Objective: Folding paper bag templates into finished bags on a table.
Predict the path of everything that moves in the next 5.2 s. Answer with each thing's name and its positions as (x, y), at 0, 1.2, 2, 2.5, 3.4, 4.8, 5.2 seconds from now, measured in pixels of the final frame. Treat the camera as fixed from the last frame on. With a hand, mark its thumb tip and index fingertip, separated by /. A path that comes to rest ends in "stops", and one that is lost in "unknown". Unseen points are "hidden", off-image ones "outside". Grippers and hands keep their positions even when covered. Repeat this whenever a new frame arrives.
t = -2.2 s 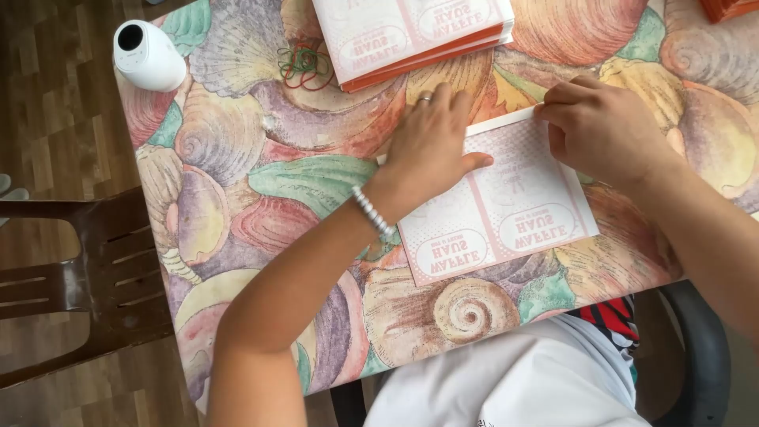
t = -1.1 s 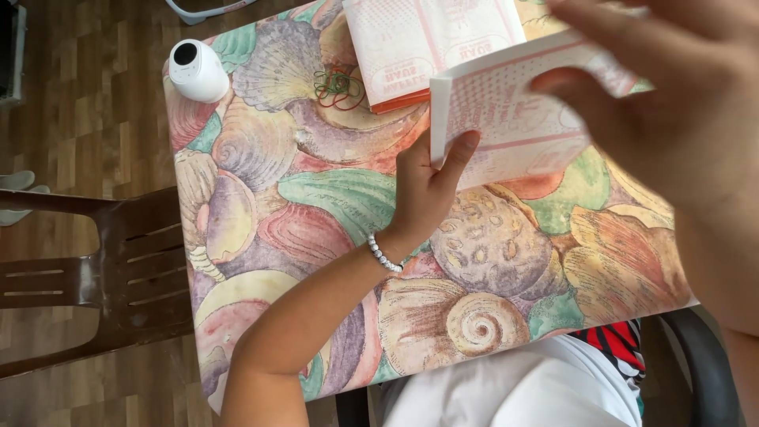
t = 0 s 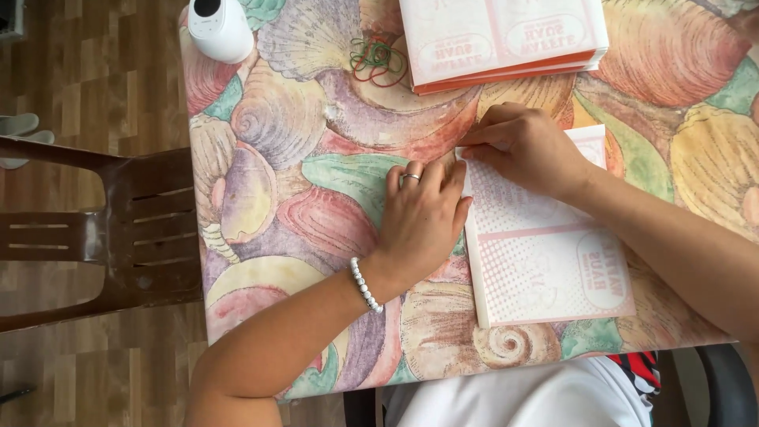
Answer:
Waffle Haus paper bag template: (546, 228) (546, 239) (548, 236) (547, 235) (552, 235) (545, 222) (608, 142)
left hand: (469, 203)/(463, 166) (470, 201)/(455, 162) (471, 197)/(480, 141) (471, 201)/(486, 155) (496, 182)/(524, 150) (501, 150)/(495, 145) (510, 145)/(505, 120)
right hand: (470, 153)/(464, 143) (496, 174)/(496, 170) (506, 167)/(490, 167) (577, 164)/(534, 151) (586, 159)/(545, 152) (619, 168)/(614, 90) (635, 137)/(645, 108)

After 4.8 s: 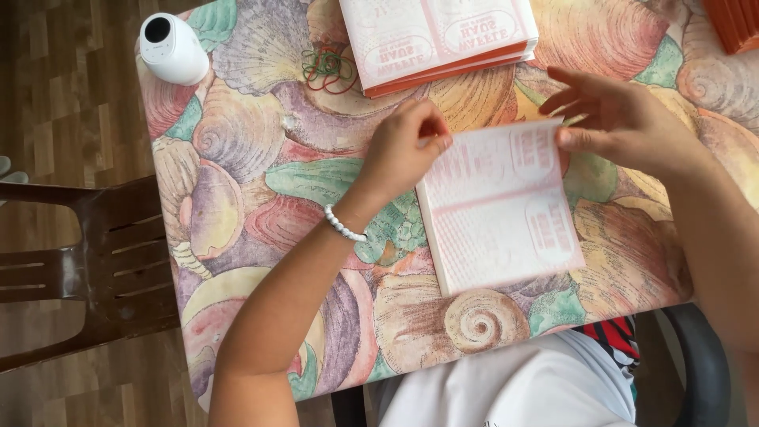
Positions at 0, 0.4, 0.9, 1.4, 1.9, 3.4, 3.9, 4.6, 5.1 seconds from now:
Waffle Haus paper bag template: (498, 204) (540, 122) (526, 160) (497, 151) (498, 145) (473, 186) (471, 167) (492, 188) (533, 221)
left hand: (449, 141)/(442, 136) (450, 134)/(445, 112) (439, 128)/(445, 117) (436, 113)/(433, 102) (465, 149)/(447, 109) (434, 146)/(441, 139) (421, 141)/(422, 129) (427, 149)/(432, 143) (457, 160)/(459, 154)
right hand: (557, 145)/(544, 75) (565, 115)/(571, 88) (603, 130)/(579, 118) (607, 164)/(573, 77) (497, 133)/(497, 74) (528, 206)/(534, 172) (543, 141)/(553, 128) (585, 154)/(597, 131) (583, 103)/(593, 93)

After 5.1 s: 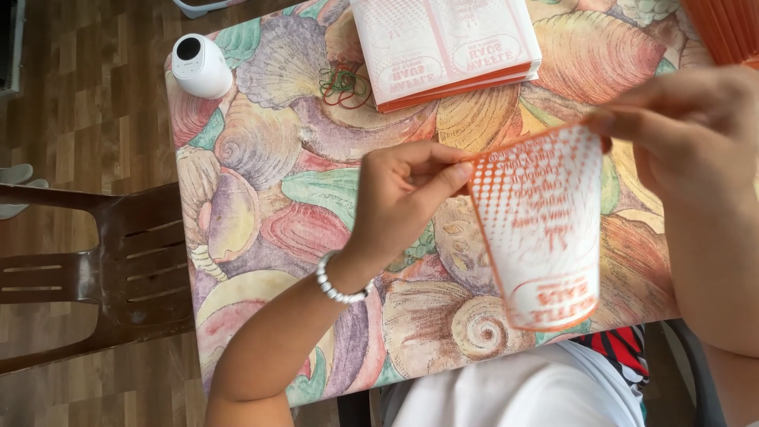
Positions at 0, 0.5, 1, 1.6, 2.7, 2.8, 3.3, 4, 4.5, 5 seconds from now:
Waffle Haus paper bag template: (540, 225) (497, 151) (517, 162) (524, 163) (519, 160) (518, 162) (512, 163) (520, 176) (546, 188) hidden
left hand: (468, 167)/(470, 161) (439, 153)/(438, 141) (472, 190)/(475, 169) (470, 202)/(478, 168) (478, 205)/(468, 157) (477, 204)/(468, 156) (476, 208)/(472, 155) (477, 208)/(488, 166) (484, 208)/(480, 184) (443, 137)/(441, 118)
right hand: (586, 117)/(594, 108) (459, 182)/(468, 178) (504, 214)/(491, 211) (552, 206)/(530, 198) (546, 207)/(525, 186) (545, 225)/(527, 201) (516, 175)/(502, 153) (515, 143)/(516, 130) (555, 149)/(543, 125) unknown

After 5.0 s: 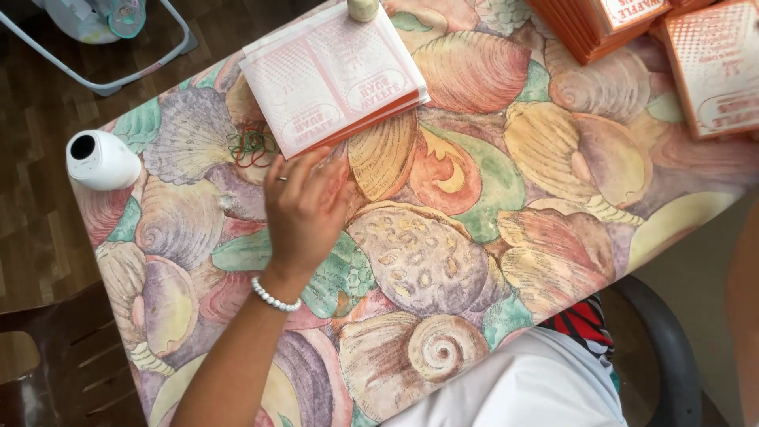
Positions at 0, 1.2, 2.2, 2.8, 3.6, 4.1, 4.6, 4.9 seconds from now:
Waffle Haus paper template sheets: (332, 78) (317, 75) (318, 76) (320, 77) (315, 83) (317, 105) (316, 118) (296, 115)
left hand: (347, 180)/(340, 164) (296, 137)/(294, 129) (292, 131)/(284, 128) (293, 128)/(290, 120) (280, 127)/(267, 128) (293, 141)/(287, 159) (249, 126)/(246, 146) (224, 127)/(225, 123)

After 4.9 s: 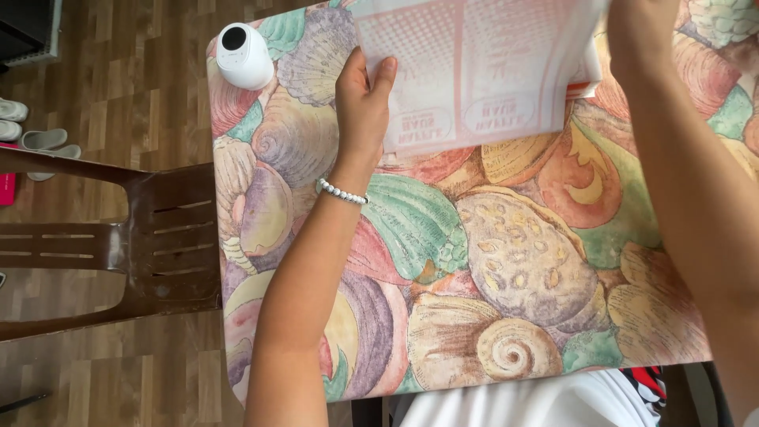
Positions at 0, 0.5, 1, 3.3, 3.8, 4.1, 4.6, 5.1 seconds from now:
Waffle Haus paper template sheets: (468, 69) (512, 123) (556, 121) (601, 122) (592, 79) (606, 91) (605, 98) (606, 91)
left hand: (392, 59)/(394, 55) (453, 72)/(451, 79) (473, 96)/(472, 86) (500, 110)/(507, 106) (506, 86)/(502, 66) (499, 100)/(498, 120) (499, 103)/(501, 114) (496, 107)/(503, 115)
right hand: (578, 26)/outside (608, 169)/(680, 22) (637, 123)/(644, 114) unknown

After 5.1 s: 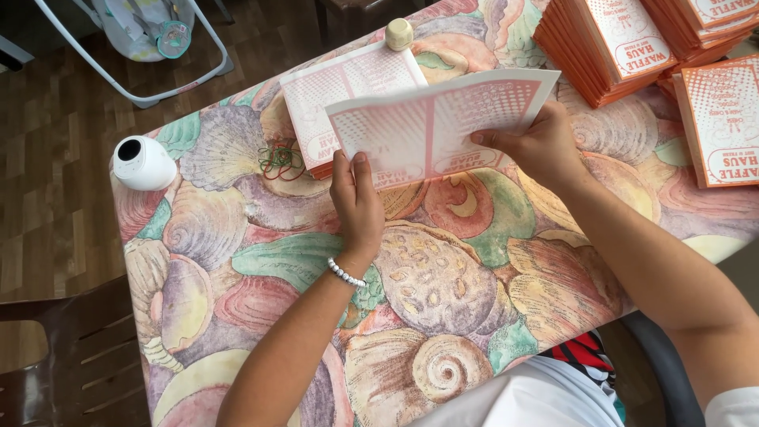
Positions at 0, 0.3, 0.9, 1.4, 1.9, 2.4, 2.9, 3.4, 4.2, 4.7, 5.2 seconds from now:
Waffle Haus paper template sheets: (433, 128) (432, 130) (435, 130) (436, 130) (436, 129) (412, 131) (460, 156) (482, 255) (443, 164) (436, 154) (439, 155)
left hand: (357, 157)/(368, 162) (360, 154)/(369, 155) (366, 151)/(373, 152) (367, 155)/(372, 149) (367, 157)/(374, 155) (370, 158)/(372, 148) (409, 192)/(417, 188) (391, 209)/(384, 187) (366, 173)/(377, 163) (353, 174)/(351, 152) (360, 177)/(366, 177)
right hand: (466, 140)/(478, 118) (465, 146)/(478, 120) (458, 141)/(472, 119) (457, 142)/(471, 116) (455, 144)/(469, 116) (397, 104)/(403, 49) (451, 110)/(457, 114) (444, 193)/(439, 192) (513, 167)/(526, 73) (490, 158)/(495, 121) (485, 158)/(493, 139)

